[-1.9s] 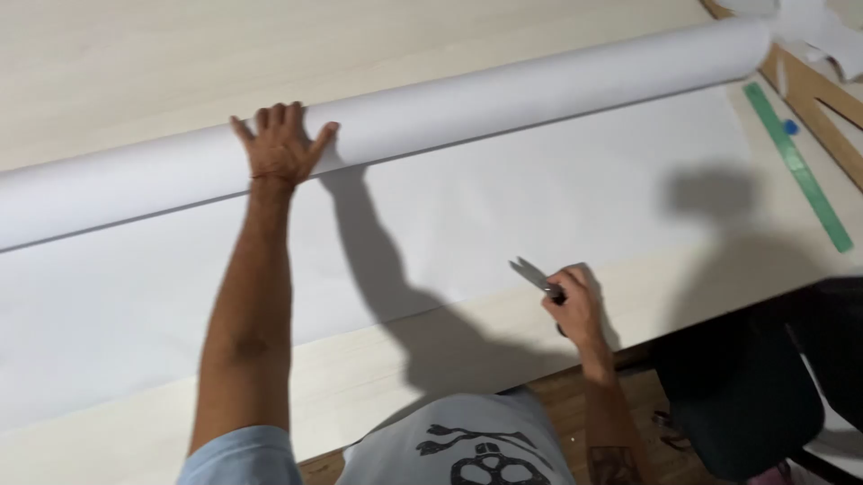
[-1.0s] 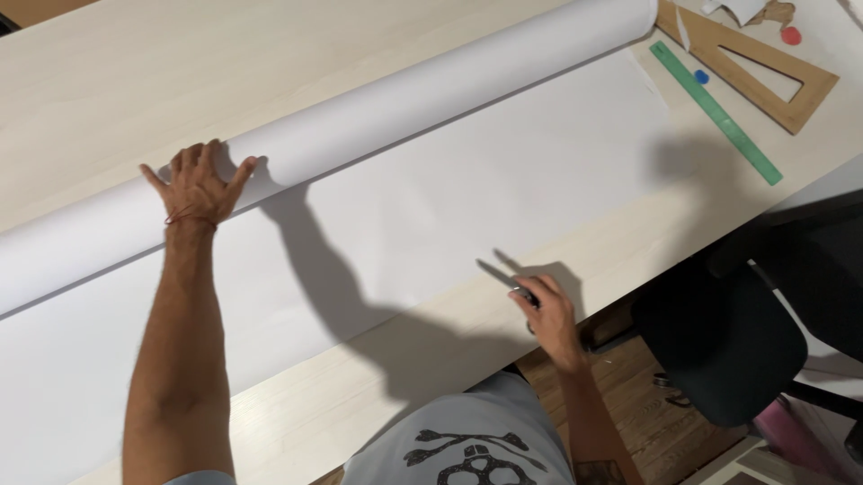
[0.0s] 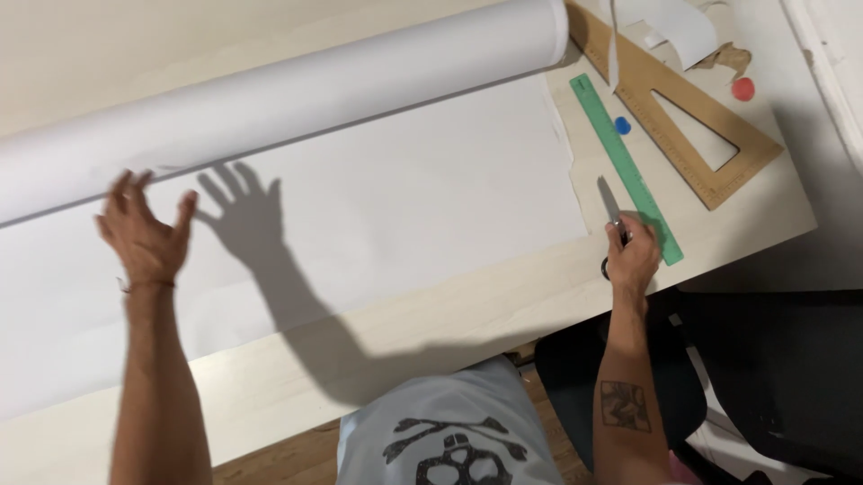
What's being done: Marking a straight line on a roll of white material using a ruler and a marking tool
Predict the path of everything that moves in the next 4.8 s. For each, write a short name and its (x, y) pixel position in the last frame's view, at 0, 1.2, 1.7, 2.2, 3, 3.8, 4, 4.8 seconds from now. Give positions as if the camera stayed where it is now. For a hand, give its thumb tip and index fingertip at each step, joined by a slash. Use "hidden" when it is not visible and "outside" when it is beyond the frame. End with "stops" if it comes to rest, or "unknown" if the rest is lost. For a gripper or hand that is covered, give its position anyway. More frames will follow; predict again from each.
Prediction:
black-handled scissors: (616, 225) hidden hidden (693, 212) stops
green plastic ruler: (627, 168) (598, 181) (603, 185) (580, 196) (531, 259) stops
blue tailor's chalk: (622, 125) (622, 127) (612, 133) (624, 196) (589, 280) (587, 273) (593, 270) (591, 219)
left hand: (193, 197)/(149, 175) (623, 318)/(670, 269) (649, 298)/(639, 306) (622, 312)/(629, 312) (536, 241)/(526, 180) stops
right hand: (611, 225)/(621, 214) (629, 135)/(627, 120) (612, 134)/(614, 130) (591, 202)/(613, 201) (555, 286)/(581, 277) (555, 277)/(581, 271) (568, 270)/(586, 272) (589, 220)/(582, 212)

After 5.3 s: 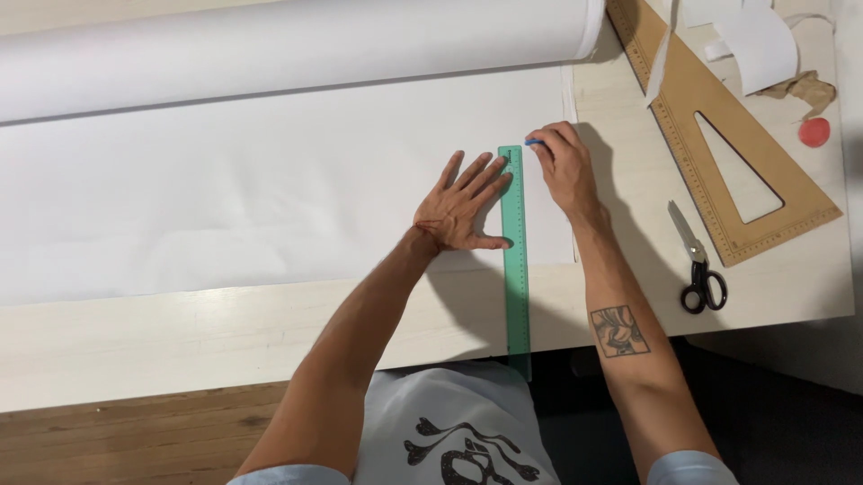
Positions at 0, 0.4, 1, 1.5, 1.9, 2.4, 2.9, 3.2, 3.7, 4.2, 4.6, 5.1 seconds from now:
green plastic ruler: (515, 261) (515, 259) (517, 259) (515, 259) (508, 258) (388, 271) (364, 270) (362, 271) (363, 275) stops
blue tailor's chalk: (534, 141) (528, 144) (524, 147) (541, 143) (536, 250) (393, 341) (371, 339) (370, 343) (403, 239) (370, 163) stops
left hand: (511, 251)/(512, 175) (512, 250)/(513, 172) (511, 254)/(508, 175) (508, 253)/(502, 177) (502, 245)/(490, 177) (385, 262)/(382, 191) (364, 263)/(356, 187) (361, 267)/(356, 190) (359, 270)/(356, 191) (359, 271)/(355, 191) (357, 270)/(354, 193) (356, 268)/(344, 202)
right hand: (531, 142)/(526, 136) (528, 147)/(522, 141) (525, 150)/(519, 143) (540, 141)/(537, 139) (536, 251)/(529, 243) (393, 347)/(382, 341) (371, 346)/(361, 335) (372, 348)/(360, 338) (401, 242)/(401, 235) (365, 163)/(365, 159) stops

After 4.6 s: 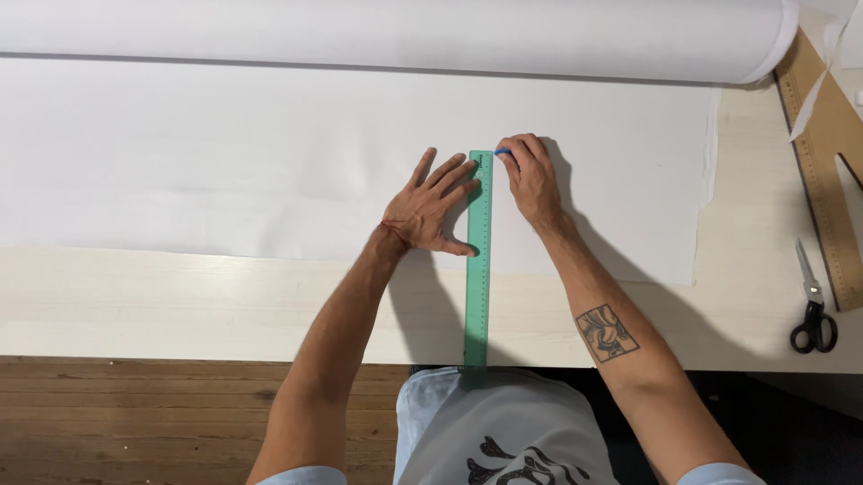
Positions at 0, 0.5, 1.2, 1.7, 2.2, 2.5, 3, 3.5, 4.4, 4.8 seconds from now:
green plastic ruler: (477, 265) (478, 269) (476, 270) (467, 263) (337, 257) (288, 251) (288, 253) (288, 251) (292, 255) (282, 256)
blue tailor's chalk: (503, 152) (497, 149) (500, 147) (493, 298) (420, 308) (375, 314) (295, 324) (295, 326) (317, 142) (309, 138)
left hand: (476, 260)/(481, 181) (477, 258)/(470, 189) (473, 258)/(466, 189) (466, 253)/(461, 183) (339, 236)/(338, 167) (289, 229)/(292, 160) (291, 237)/(297, 166) (291, 238)/(295, 168) (293, 240)/(296, 171) (279, 245)/(275, 176)
right hand: (500, 151)/(497, 148) (496, 153)/(495, 147) (493, 148)/(495, 142) (492, 302)/(485, 294) (349, 333)/(345, 326) (295, 327)/(293, 319) (294, 330)/(296, 321) (293, 330)/(295, 321) (313, 142)/(312, 138) (308, 141)/(305, 136)

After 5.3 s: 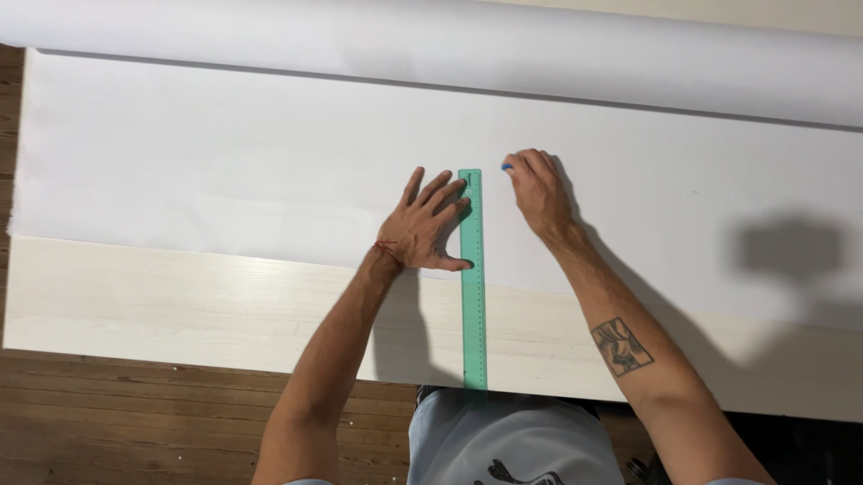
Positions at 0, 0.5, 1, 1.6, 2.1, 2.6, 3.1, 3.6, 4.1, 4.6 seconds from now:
green plastic ruler: (473, 283) (472, 284) (457, 272) (446, 265) (454, 258) (451, 255) stops
blue tailor's chalk: (507, 167) (559, 172) (466, 347) hidden hidden (488, 253) (479, 141) (475, 137) (470, 144) (507, 141)
left hand: (474, 272)/(469, 202) (474, 271)/(468, 202) (455, 261)/(456, 187) (447, 245)/(452, 177) (455, 239)/(461, 169) (454, 240)/(459, 169) (453, 240)/(457, 169) (452, 239)/(449, 170) stops
right hand: (505, 169)/(505, 164) (557, 168)/(556, 164) (470, 350)/(458, 340) (456, 345)/(451, 339) (464, 340)/(461, 334) (489, 254)/(488, 246) (476, 143)/(474, 137) (472, 140)/(471, 134) (472, 146)/(469, 142) (503, 139)/(502, 136)

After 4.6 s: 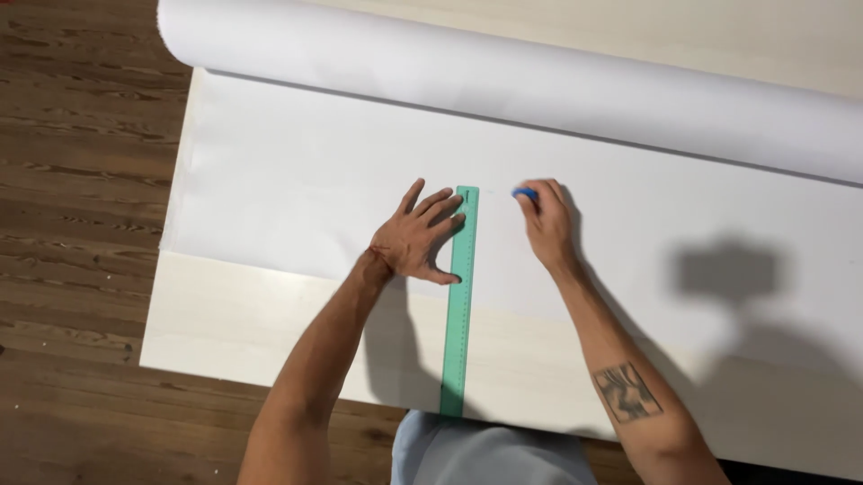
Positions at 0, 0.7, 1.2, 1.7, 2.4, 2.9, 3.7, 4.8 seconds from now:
green plastic ruler: (460, 300) (352, 291) (322, 285) (320, 284) (321, 284) (322, 283) (321, 286) (206, 271)
blue tailor's chalk: (525, 194) (343, 357) (316, 349) (321, 345) (360, 175) (362, 172) (374, 176) (190, 344)
left hand: (463, 284)/(465, 217) (359, 274)/(371, 208) (329, 261)/(339, 198) (328, 260)/(337, 197) (324, 263)/(335, 199) (324, 264)/(326, 201) (324, 266)/(323, 202) (223, 255)/(226, 188)
right hand: (521, 192)/(520, 188) (340, 355)/(340, 348) (312, 351)/(314, 342) (317, 346)/(316, 340) (357, 177)/(357, 170) (360, 177)/(361, 172) (368, 177)/(370, 172) (186, 347)/(190, 340)

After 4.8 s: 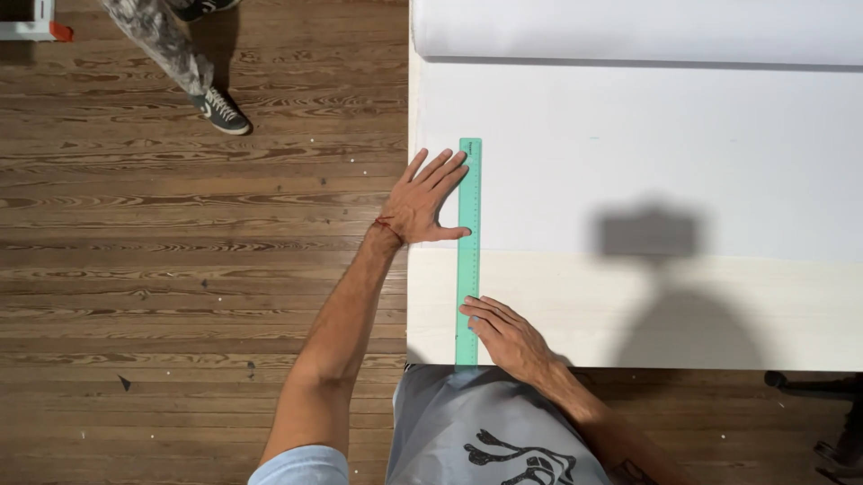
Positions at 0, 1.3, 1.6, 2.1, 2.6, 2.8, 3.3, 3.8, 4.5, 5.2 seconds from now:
green plastic ruler: (468, 252) (467, 250) (467, 251) (468, 251) (469, 259) (469, 261) (471, 266) (477, 266) (538, 230) (546, 162)
blue tailor's chalk: (471, 325) (497, 130) (489, 131) (486, 133) (480, 130) (484, 130) (475, 131) (538, 201) (554, 297) (605, 195)
left hand: (474, 235)/(470, 167) (473, 234)/(471, 168) (474, 232)/(470, 167) (471, 234)/(469, 166) (470, 248)/(447, 192) (467, 246)/(445, 189) (466, 248)/(445, 189) (474, 245)/(447, 189) (516, 210)/(452, 192) (528, 210)/(503, 169)
right hand: (470, 327)/(467, 321) (494, 130)/(492, 124) (487, 134)/(484, 129) (483, 133)/(481, 128) (482, 132)/(477, 128) (487, 136)/(483, 132) (475, 131)/(471, 129) (540, 202)/(536, 193) (558, 300)/(541, 281) (603, 198)/(602, 195)

